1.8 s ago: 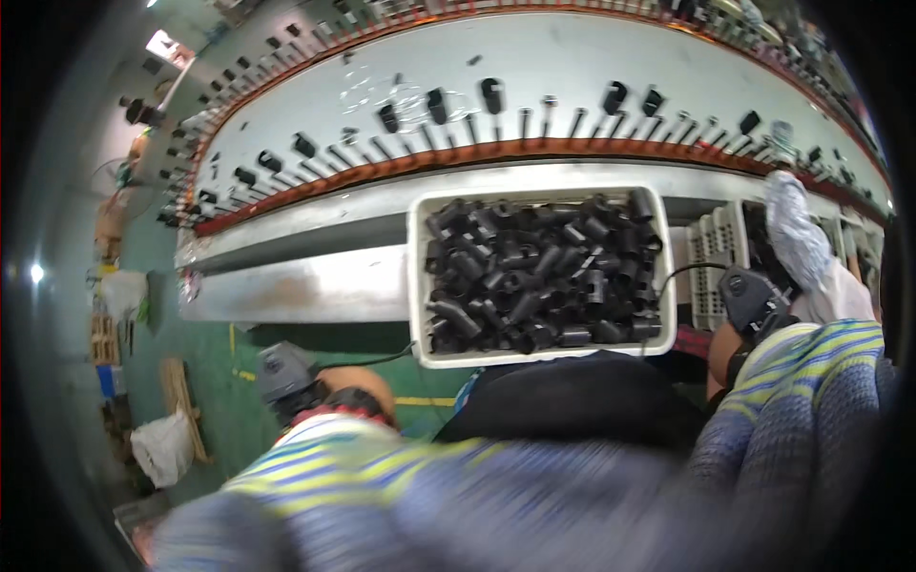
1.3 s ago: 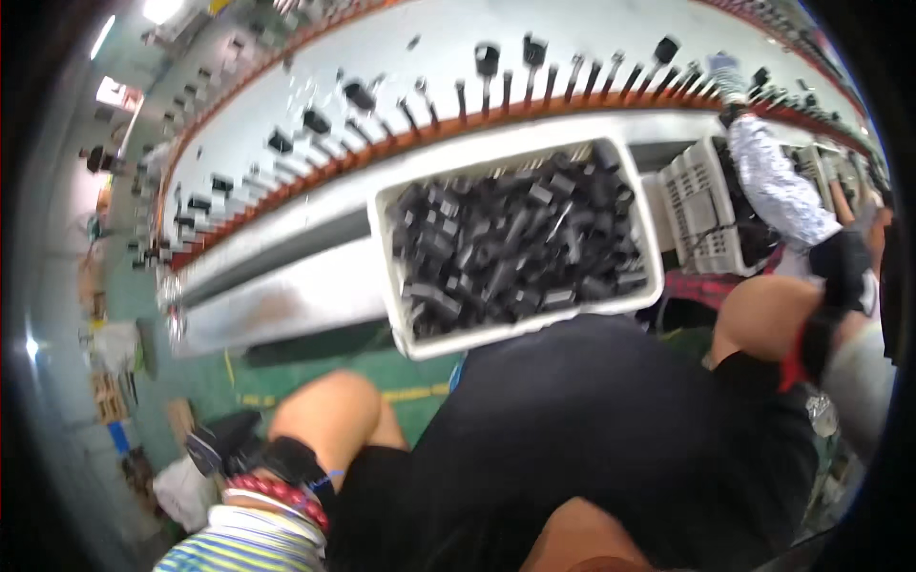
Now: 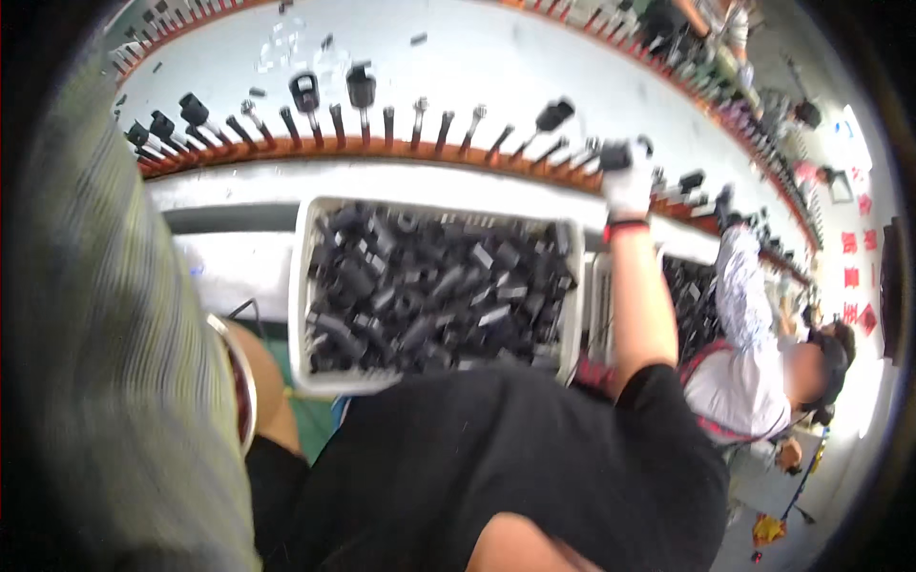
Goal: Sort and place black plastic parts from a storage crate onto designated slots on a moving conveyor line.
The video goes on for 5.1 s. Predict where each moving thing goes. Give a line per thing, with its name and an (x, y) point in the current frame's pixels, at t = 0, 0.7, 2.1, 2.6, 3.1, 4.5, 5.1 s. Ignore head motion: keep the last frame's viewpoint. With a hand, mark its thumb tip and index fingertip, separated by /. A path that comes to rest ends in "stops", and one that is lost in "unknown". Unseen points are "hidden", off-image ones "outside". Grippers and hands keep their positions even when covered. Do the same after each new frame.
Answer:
black plastic tube part: (615, 156) (473, 97) (496, 119) (496, 119) (496, 119) hidden hidden
black plastic tube part: hidden hidden hidden hidden (696, 256) (699, 198) (699, 198)
black plastic tube part: hidden hidden hidden hidden (749, 288) (748, 229) (757, 220)
right hand: (628, 143)/(625, 144) (464, 82)/(457, 93) (689, 183)/(690, 179) (670, 215)/(677, 198) (679, 292)/(683, 275) (702, 212)/(700, 207) (709, 287)/(713, 275)

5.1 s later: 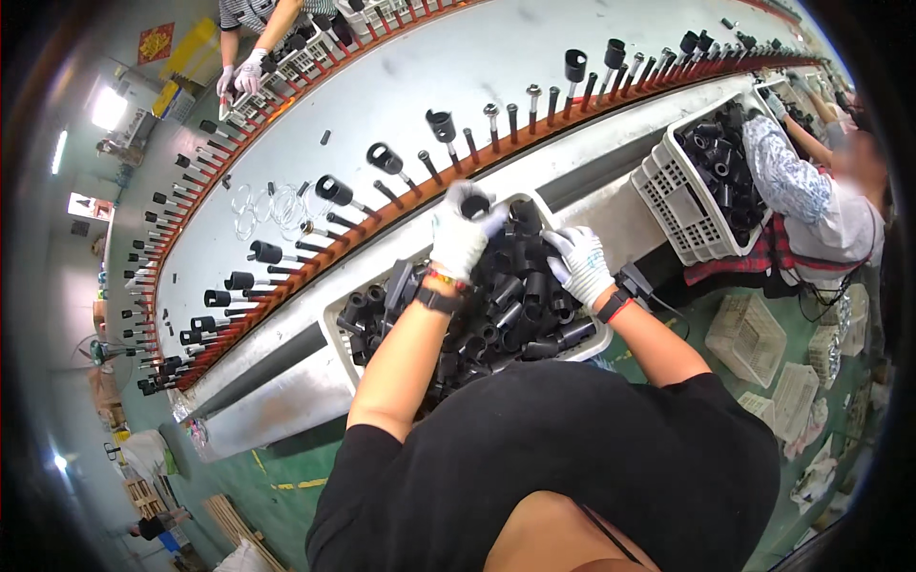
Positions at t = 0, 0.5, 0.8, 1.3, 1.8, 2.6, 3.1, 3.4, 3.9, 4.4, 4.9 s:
black plastic tube part: (474, 204) (445, 91) (418, 108) (425, 94) (425, 94) (425, 94) hidden hidden hidden hidden hidden
black plastic tube part: (554, 246) (671, 201) (663, 49) (602, 31) (590, 33) (590, 33) (590, 33) hidden hidden hidden hidden
black plastic tube part: hidden hidden hidden hidden hidden hidden (607, 174) (641, 160) (677, 69) (715, 12) (671, 12)
left hand: (499, 209)/(484, 198) (451, 99)/(438, 100) (417, 116)/(406, 118) (461, 148)/(405, 150) (564, 190)/(562, 181) (625, 230)/(637, 217) (626, 176)/(613, 170) (657, 164)/(644, 163) (694, 76)/(681, 67) (733, 21)/(724, 12) (685, 18)/(675, 11)
right hand: (557, 258)/(548, 234) (646, 206)/(651, 195) (635, 47)/(645, 46) (562, 47)/(571, 40) (586, 182)/(589, 169) (660, 23)/(661, 23) (671, 130)/(651, 112) (686, 174)/(677, 166) (761, 155)/(752, 157) (776, 176)/(767, 170) (784, 166)/(778, 162)

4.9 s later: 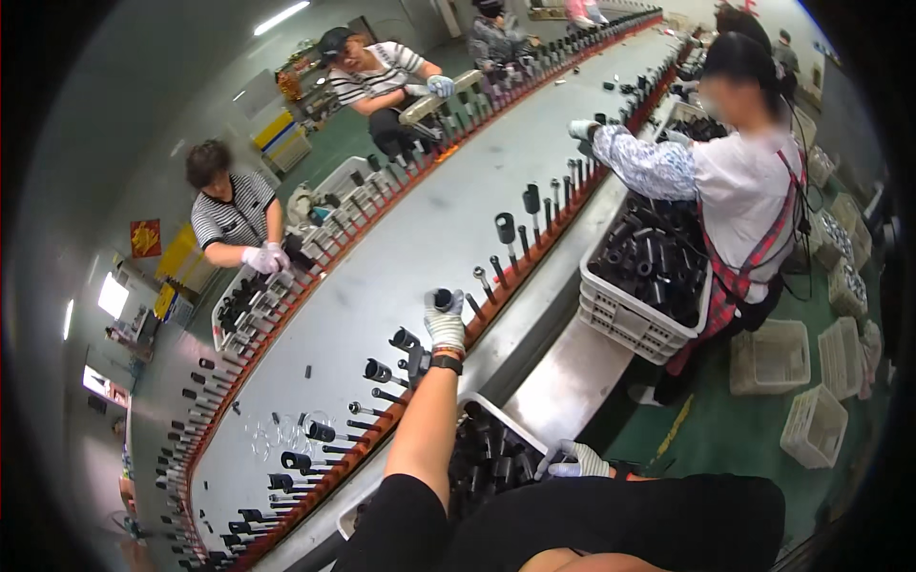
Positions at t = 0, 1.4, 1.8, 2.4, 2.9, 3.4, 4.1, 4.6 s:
black plastic tube part: (555, 458) (511, 356) (526, 258) (451, 240) (421, 279) stops
black plastic tube part: hidden hidden hidden hidden hidden (535, 290) (459, 253) (429, 353)
black plastic tube part: hidden hidden hidden hidden hidden hidden (466, 462) (481, 476)
left hand: (460, 293)/(447, 292) (451, 517)/(442, 513) (456, 512)/(444, 509) (456, 502)/(429, 504) (510, 468)/(481, 447) (508, 465)/(489, 453) (462, 464)/(470, 448) (481, 474)/(489, 459)
right hand: (550, 470)/(547, 465) (512, 366)/(504, 351) (518, 249)/(522, 245) (444, 255)/(449, 227) (567, 387)/(538, 377) (529, 275)/(531, 265) (450, 258)/(454, 236) (516, 414)/(505, 410)

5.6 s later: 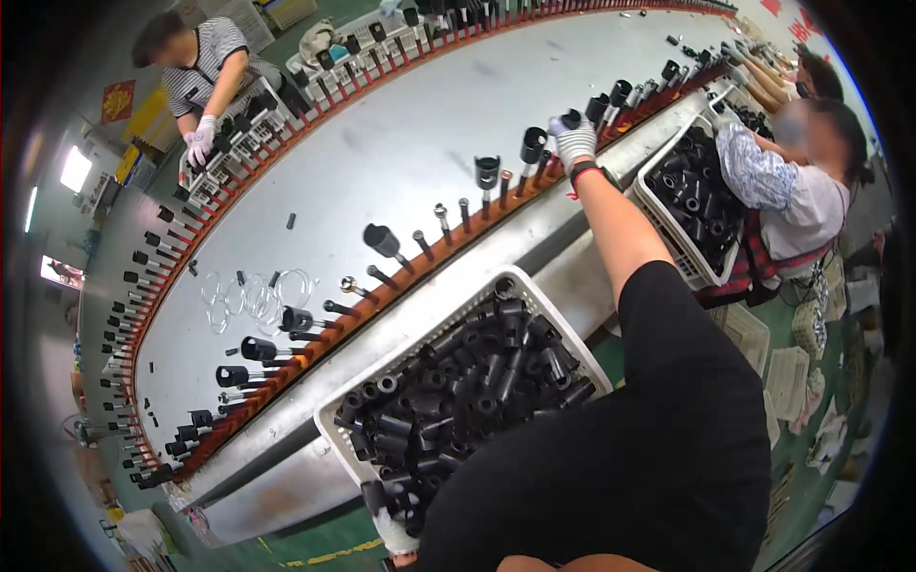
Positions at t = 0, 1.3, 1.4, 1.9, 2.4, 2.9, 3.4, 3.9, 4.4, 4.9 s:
black plastic tube part: (375, 496) (358, 564) outside outside (391, 557) (405, 538) (447, 489) (492, 428) (484, 441) (514, 342)
black plastic tube part: (570, 122) (334, 381) (334, 381) hidden hidden hidden hidden hidden hidden hidden
black plastic tube part: hidden hidden hidden (437, 424) (466, 261) (457, 167) (401, 248) stops
black plastic tube part: hidden hidden hidden hidden hidden (371, 543) (392, 421) (562, 188) (509, 158) (464, 223)
left hand: (381, 498)/(386, 482) (345, 537)/(363, 522) outside unknown
right hand: (557, 114)/(562, 114) (471, 418)/(444, 418) (460, 418)/(434, 422) (484, 406)/(446, 403) (466, 272)/(465, 253) (440, 178)/(446, 168) (420, 368)/(397, 339) (554, 185)/(557, 176) (493, 166)/(501, 153) (507, 339)/(495, 350)

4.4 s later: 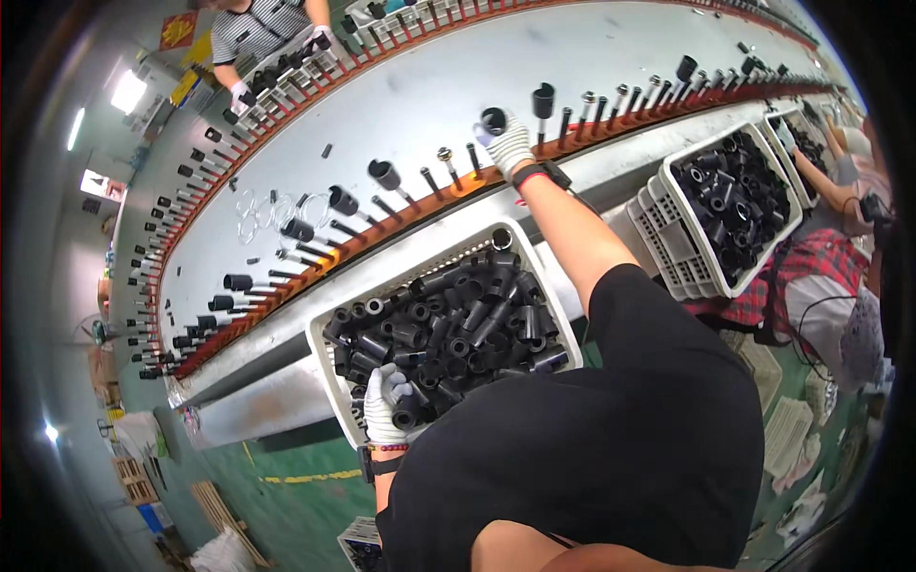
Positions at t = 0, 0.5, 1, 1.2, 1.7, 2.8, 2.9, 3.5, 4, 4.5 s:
black plastic tube part: (406, 412) (434, 320) (562, 100) (519, 108) (453, 132) hidden hidden hidden hidden hidden
black plastic tube part: (492, 122) (371, 193) (371, 193) (371, 193) (371, 193) hidden hidden hidden hidden hidden
black plastic tube part: hidden hidden hidden hidden hidden (531, 98) (542, 92) (343, 189) stops
black plastic tube part: hidden hidden hidden hidden hidden (390, 402) (392, 395) (399, 316) (466, 126) (399, 160)
black plastic tube part: hidden hidden hidden hidden hidden hidden hidden hidden (426, 355) (421, 285)
left hand: (376, 370)/(392, 366) (421, 302)/(418, 277) (419, 402)/(401, 381) (420, 393)/(404, 375) (461, 395)/(420, 364) (411, 403)/(394, 392) (411, 401)/(394, 390) (426, 329)/(418, 303) (418, 362)/(423, 346) (416, 296)/(421, 279)
right hand: (473, 129)/(486, 116) (433, 316)/(424, 324) (547, 93)/(551, 94) (501, 108)/(503, 107) (445, 166)/(453, 135) (536, 97)/(544, 94) (536, 93)/(545, 90) (410, 316)/(406, 286) (449, 136)/(460, 125) (427, 309)/(399, 269)

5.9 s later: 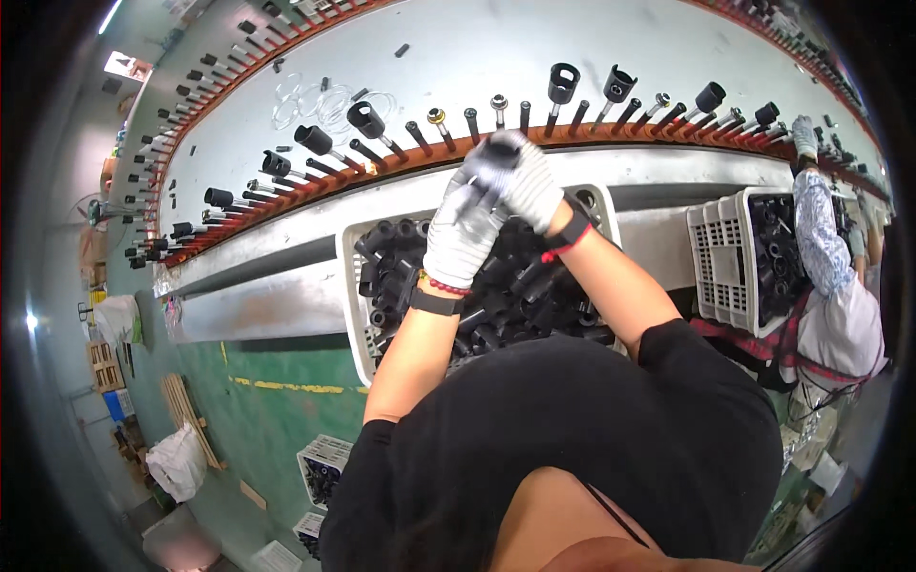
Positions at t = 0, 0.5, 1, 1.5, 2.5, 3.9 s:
black plastic tube part: (494, 160) (390, 119) (286, 174) (286, 174) (286, 174) hidden
black plastic tube part: hidden hidden (400, 242) (455, 84) (352, 130) hidden
black plastic tube part: hidden hidden hidden (523, 261) (605, 93) hidden
left hand: (461, 192)/(473, 164) (410, 271)/(393, 251) (415, 242)/(407, 243) (478, 86)/(463, 77) (518, 278)/(512, 252) (621, 106)/(603, 86)
right hand: (468, 173)/(484, 143) (399, 111)/(419, 99) (459, 279)/(466, 261) (516, 276)/(526, 256) (579, 162)/(593, 137) (669, 232)/(668, 226)

